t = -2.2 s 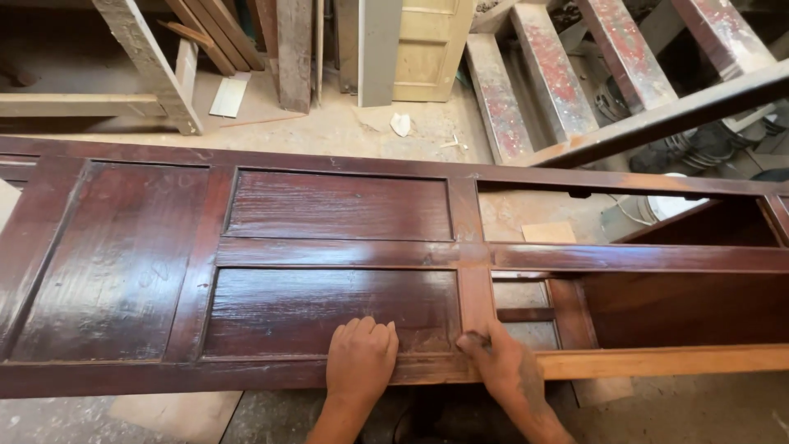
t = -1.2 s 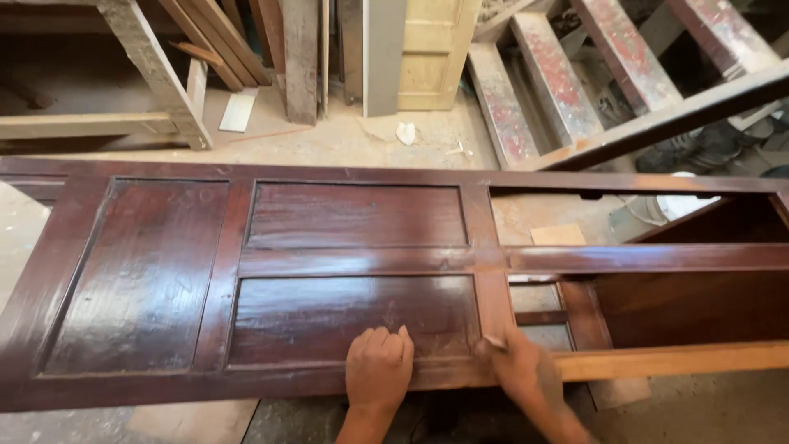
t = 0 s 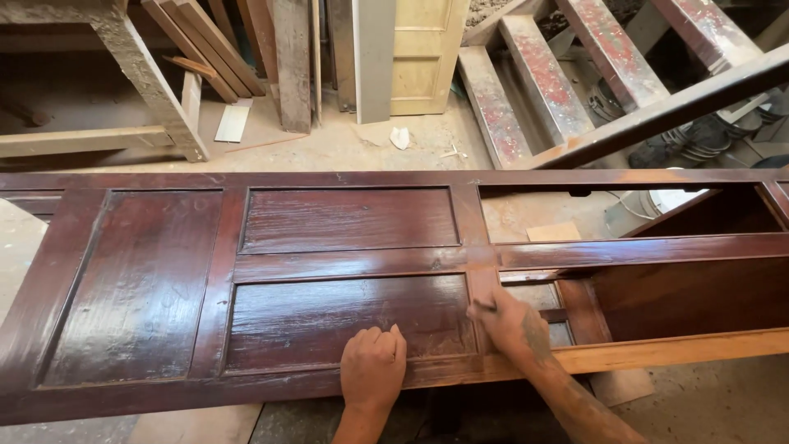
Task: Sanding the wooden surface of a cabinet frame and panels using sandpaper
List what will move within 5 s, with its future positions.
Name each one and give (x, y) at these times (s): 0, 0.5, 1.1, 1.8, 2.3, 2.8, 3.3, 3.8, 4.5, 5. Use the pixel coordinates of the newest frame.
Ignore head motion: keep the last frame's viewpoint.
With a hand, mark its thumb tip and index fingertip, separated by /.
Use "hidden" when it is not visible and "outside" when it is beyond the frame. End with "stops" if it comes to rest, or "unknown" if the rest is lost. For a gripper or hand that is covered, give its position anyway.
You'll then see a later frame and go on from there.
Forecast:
folded reddish sandpaper: (483, 307) (485, 337) (481, 337) (477, 291) (521, 350) (570, 416) (503, 372) (503, 360) (493, 362) (507, 358)
left hand: (395, 329)/(387, 359) (395, 325)/(388, 355) (393, 326)/(386, 356) (394, 325)/(385, 356) (496, 266)/(483, 250) (505, 416)/(498, 389) (405, 361)/(399, 365) (361, 337)/(342, 359) stops
right hand: (466, 308)/(493, 315) (473, 342)/(501, 343) (484, 343)/(492, 337) (470, 303)/(489, 300) unknown

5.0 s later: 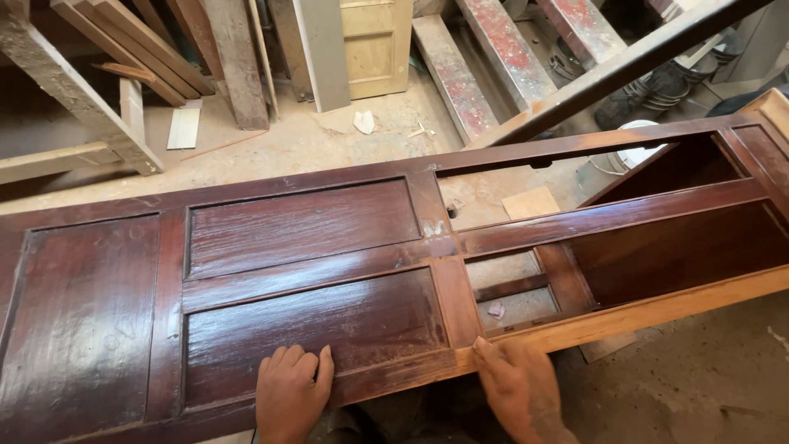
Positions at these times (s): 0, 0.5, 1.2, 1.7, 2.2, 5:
folded reddish sandpaper: (480, 350) (480, 350) (473, 336) (480, 359) (470, 322) (543, 435)
left hand: (328, 349)/(310, 380) (326, 350)/(309, 381) (328, 350)/(310, 380) (319, 349)/(301, 385) (312, 344)/(299, 382) (458, 416)/(446, 408)
right hand: (475, 357)/(475, 344) (472, 358)/(470, 340) (471, 350)/(469, 324) (475, 368)/(473, 337) (470, 342)/(466, 315) outside/(547, 408)

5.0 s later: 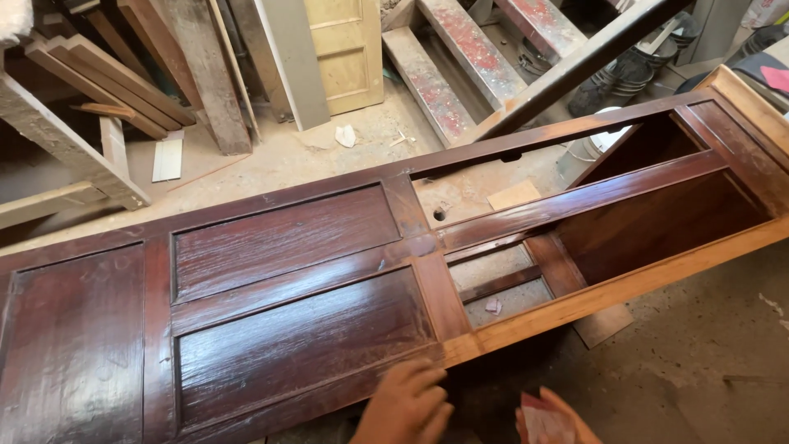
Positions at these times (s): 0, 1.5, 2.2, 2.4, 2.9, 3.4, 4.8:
folded reddish sandpaper: (542, 419) (476, 341) (471, 309) (471, 337) (468, 331) (464, 320) (469, 333)
left hand: (451, 406)/(440, 400) (401, 395)/(382, 378) (405, 390)/(382, 373) (405, 395)/(382, 376) (405, 394)/(381, 373) stops
right hand: (547, 435)/(545, 392) (455, 339)/(460, 340) (456, 313)/(462, 314) (454, 345)/(463, 353) (451, 335)/(455, 330) (450, 321)/(454, 317) (456, 329)/(464, 330)

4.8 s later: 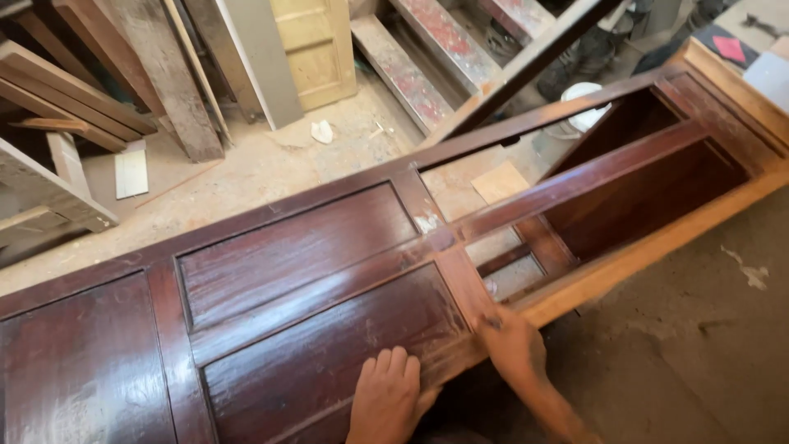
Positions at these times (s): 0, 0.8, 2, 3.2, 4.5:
folded reddish sandpaper: (491, 322) (495, 323) (496, 329) (497, 293) (489, 286)
right hand: (478, 320)/(485, 320) (480, 324)/(480, 329) (479, 329)/(487, 339) (484, 301)/(491, 301) (477, 291)/(492, 298)

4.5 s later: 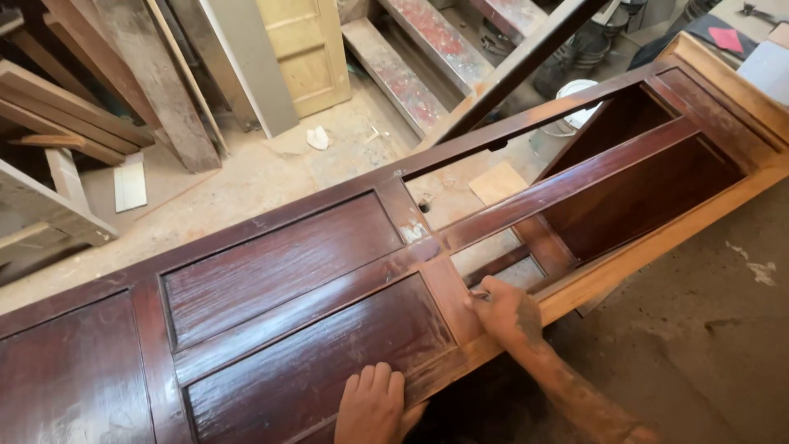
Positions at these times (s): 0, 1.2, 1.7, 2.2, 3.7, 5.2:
folded reddish sandpaper: (480, 295) (531, 400) (515, 374) (499, 349) (443, 294) (431, 263)
left hand: (424, 403)/(396, 393) (424, 398)/(394, 389) (430, 327)/(425, 309) (412, 370)/(406, 367) (373, 334)/(339, 340) (373, 333)/(335, 338)
right hand: (467, 300)/(484, 306) (525, 398)/(512, 395) unknown

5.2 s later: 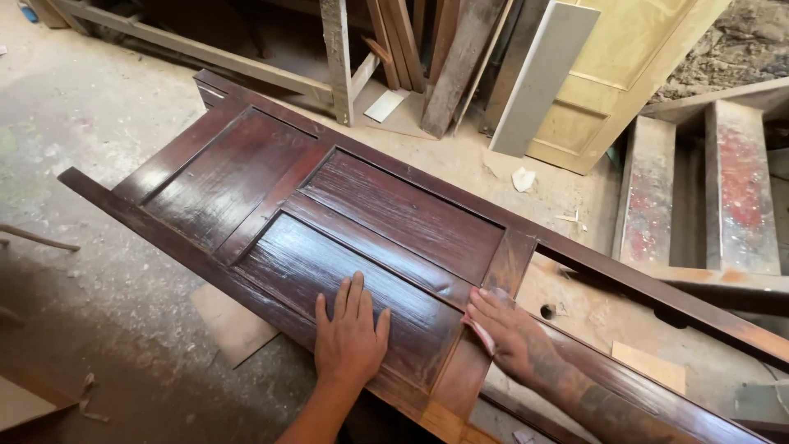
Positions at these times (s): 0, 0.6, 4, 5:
folded reddish sandpaper: (481, 326) (459, 358) (444, 354) (444, 365)
right hand: (470, 340)/(460, 322) (461, 376)/(442, 364) (464, 371)/(444, 355) (455, 358)/(449, 348)

